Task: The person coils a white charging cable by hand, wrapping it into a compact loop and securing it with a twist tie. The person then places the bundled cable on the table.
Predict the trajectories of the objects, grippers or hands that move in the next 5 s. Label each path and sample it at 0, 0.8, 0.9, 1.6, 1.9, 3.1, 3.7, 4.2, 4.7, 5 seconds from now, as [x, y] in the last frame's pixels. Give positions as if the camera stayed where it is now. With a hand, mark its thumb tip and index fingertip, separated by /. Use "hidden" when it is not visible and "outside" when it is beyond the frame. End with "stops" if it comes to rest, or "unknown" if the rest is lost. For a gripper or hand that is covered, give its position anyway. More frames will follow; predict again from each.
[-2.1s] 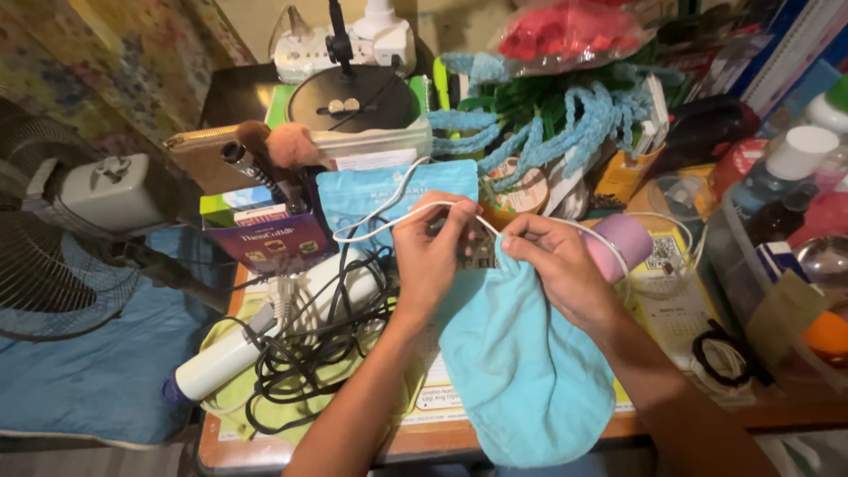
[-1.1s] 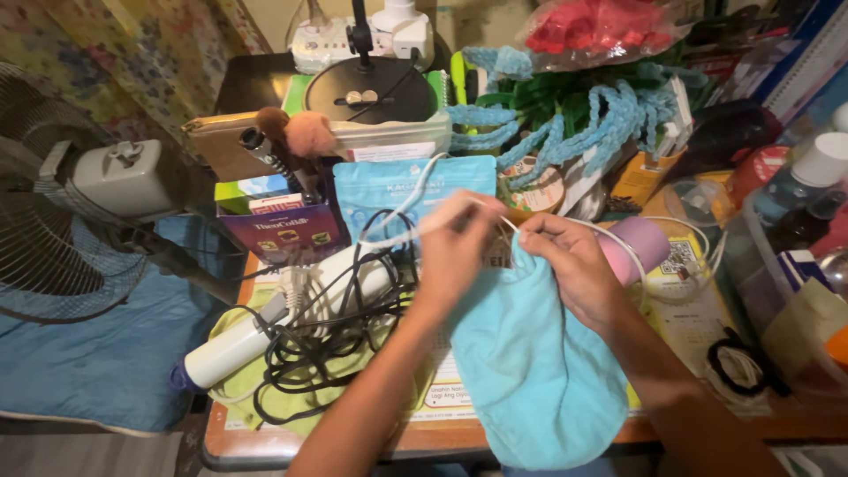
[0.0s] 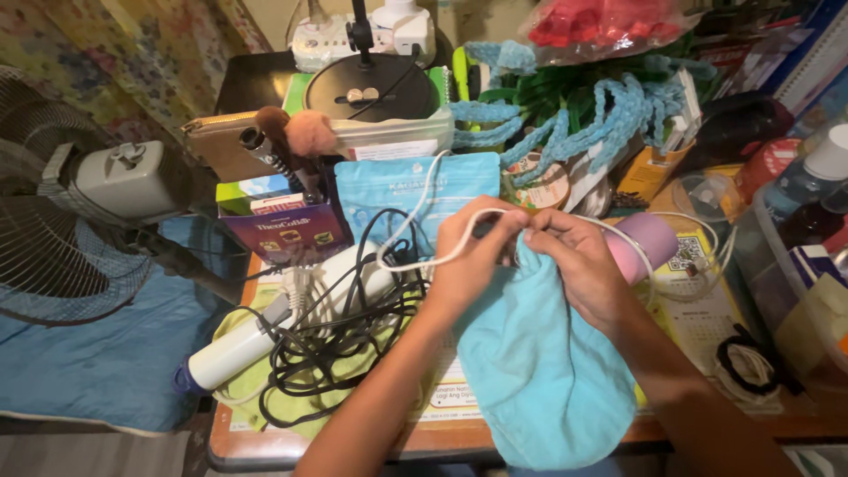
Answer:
white charging cable: [448, 256] [447, 257] [447, 257] [451, 259] [453, 260] [442, 235] stops
left hand: [520, 215]/[522, 217] [518, 219]/[519, 223] [518, 219]/[519, 223] [522, 216]/[524, 222] [520, 220]/[523, 216] [499, 205]/[505, 209] [502, 205]/[509, 218] [502, 208]/[511, 222] [510, 215]/[514, 223] [509, 214]/[519, 223]

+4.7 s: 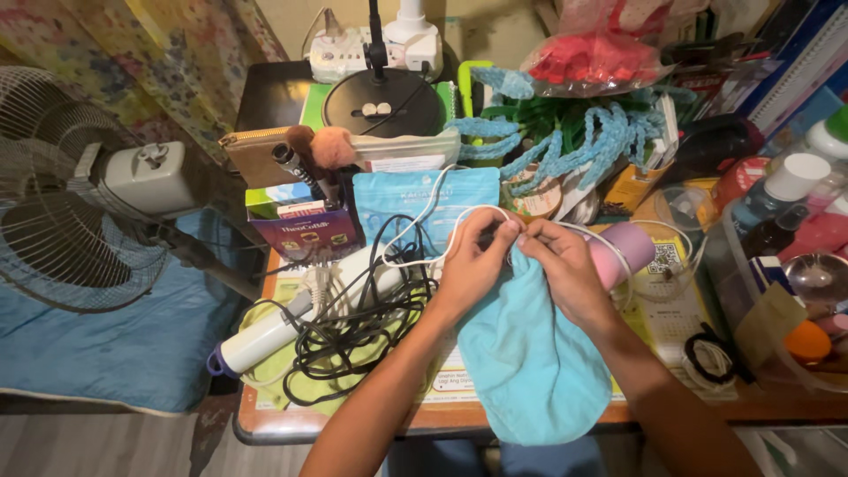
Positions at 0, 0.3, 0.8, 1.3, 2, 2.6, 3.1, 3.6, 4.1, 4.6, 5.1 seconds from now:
left hand: [514, 224]/[517, 231] [513, 222]/[521, 231] [517, 221]/[520, 225] [516, 222]/[517, 230] [516, 222]/[517, 231] [516, 221]/[517, 228] [508, 217]/[510, 221] [511, 218]/[512, 222] [502, 212]/[506, 216] stops

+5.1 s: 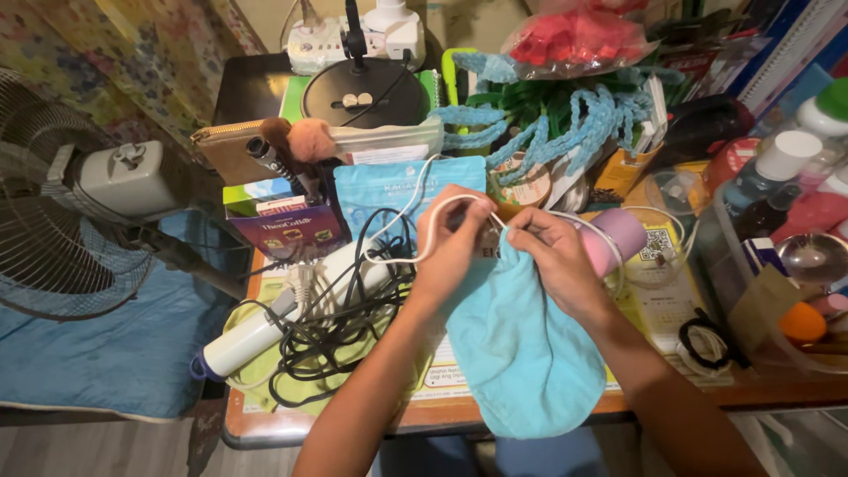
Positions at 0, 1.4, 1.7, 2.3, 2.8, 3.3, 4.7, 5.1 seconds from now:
white charging cable: [431, 232] [425, 232] [414, 194] [425, 208] [428, 189] [428, 191] [424, 216] [450, 233]
left hand: [485, 204]/[488, 208] [490, 205]/[497, 218] [467, 193]/[475, 204] [491, 204]/[501, 216] [470, 194]/[483, 207] [475, 198]/[485, 212] [484, 200]/[491, 212] [516, 224]/[517, 227]

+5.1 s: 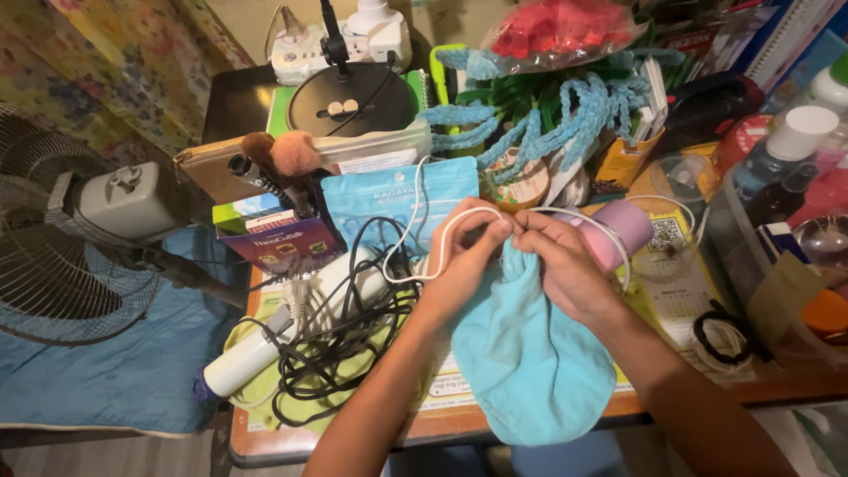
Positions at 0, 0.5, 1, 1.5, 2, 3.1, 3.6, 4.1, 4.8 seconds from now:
white charging cable: [443, 238] [451, 237] [424, 221] [405, 212] [438, 213] [426, 219] [400, 204] [432, 198] [426, 204]
left hand: [507, 226]/[509, 229] [515, 225]/[518, 231] [483, 209]/[496, 213] [466, 199]/[478, 208] [507, 219]/[518, 222] [491, 215]/[500, 228] [445, 197]/[461, 208] [499, 225]/[509, 227] [498, 221]/[500, 218]
right hand: [518, 240]/[516, 237] [522, 238]/[510, 227] [517, 238]/[513, 238] [516, 244]/[512, 241] [519, 238]/[516, 230] [512, 238]/[509, 238] [504, 248]/[502, 247] [511, 233]/[496, 224] [508, 241]/[505, 246]

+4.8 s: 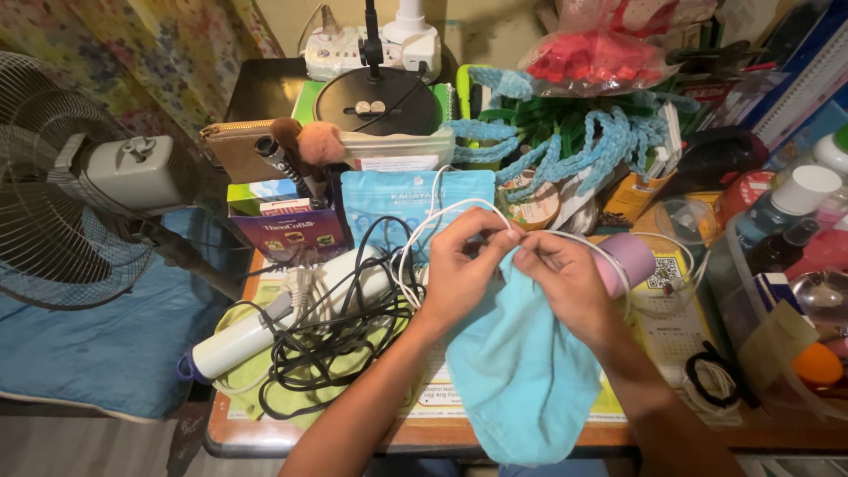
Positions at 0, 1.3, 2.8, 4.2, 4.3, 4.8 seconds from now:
white charging cable: [444, 209] [416, 188] [445, 379] [420, 423] [383, 415] [407, 375]
left hand: [516, 234]/[517, 231] [478, 213]/[475, 221] [493, 475]/outside [170, 398]/[224, 407] [245, 407]/[307, 410] outside
right hand: [518, 256]/[515, 260] [510, 256]/[503, 261] [457, 382]/[441, 358] [455, 440]/[448, 347] [443, 441]/[440, 335] [415, 383]/[413, 338]

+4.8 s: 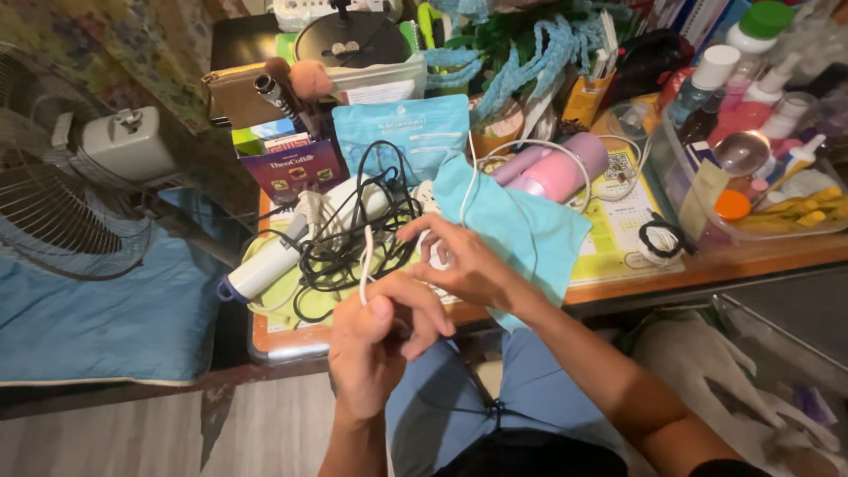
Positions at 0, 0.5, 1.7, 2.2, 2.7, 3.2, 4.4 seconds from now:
white charging cable: [411, 252] [374, 255] [429, 273] [440, 266] [389, 256] [523, 280] [490, 257]
left hand: [370, 296]/[433, 314] [385, 271]/[434, 291] [421, 277]/[430, 301] [369, 282]/[384, 311] [372, 262]/[392, 292] [530, 296]/[553, 307] [490, 277]/[533, 236]
right hand: [417, 275]/[409, 243] [420, 324]/[406, 280] [474, 249]/[467, 239] [563, 161]/[554, 144] [548, 297]/[527, 251] [541, 261]/[508, 247] [518, 297]/[508, 281]

